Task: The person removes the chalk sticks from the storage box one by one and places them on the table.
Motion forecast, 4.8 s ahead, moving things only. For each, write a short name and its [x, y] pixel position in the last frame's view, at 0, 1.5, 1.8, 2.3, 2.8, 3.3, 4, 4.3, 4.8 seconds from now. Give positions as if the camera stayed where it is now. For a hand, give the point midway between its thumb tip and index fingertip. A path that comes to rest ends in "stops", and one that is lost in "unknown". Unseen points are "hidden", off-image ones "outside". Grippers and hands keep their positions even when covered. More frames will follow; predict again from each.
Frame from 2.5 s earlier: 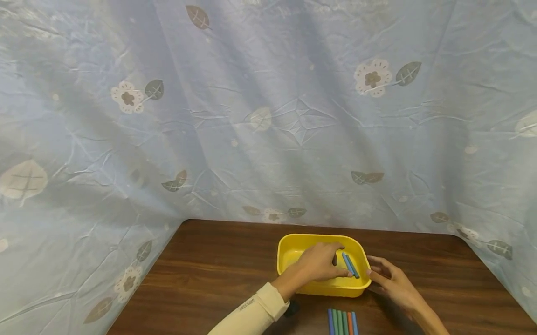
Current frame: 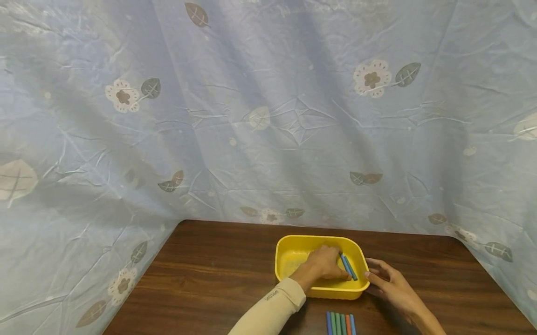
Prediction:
light blue chalk stick: [345, 265] [337, 260] [337, 269] [334, 280] [332, 294] [330, 309] [326, 320] stops
left hand: [344, 268] [336, 258] [336, 268] [333, 279] [332, 292] [330, 306] [328, 316] [325, 321] [323, 324]

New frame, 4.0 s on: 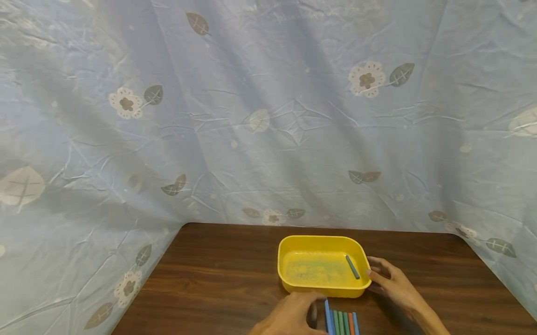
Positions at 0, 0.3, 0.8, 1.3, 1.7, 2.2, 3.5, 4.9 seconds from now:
left hand: [330, 314] [327, 319] [326, 322] [326, 323] [326, 323] [326, 319] [340, 262] [351, 261]

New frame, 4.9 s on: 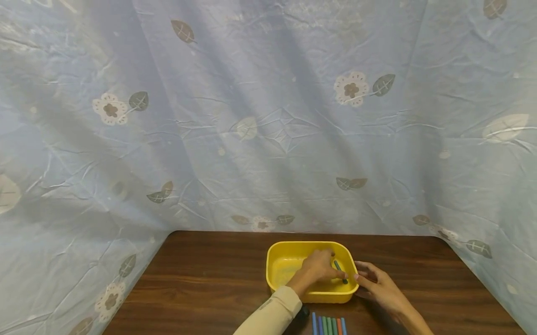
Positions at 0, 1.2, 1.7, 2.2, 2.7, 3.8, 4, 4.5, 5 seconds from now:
teal chalk stick: [340, 271] [340, 272] [338, 266] [331, 262] [329, 268] [320, 295] [320, 301] [316, 317] [310, 326]
left hand: [339, 265] [339, 276] [338, 267] [332, 260] [329, 267] [321, 293] [320, 299] [316, 315] [311, 323]

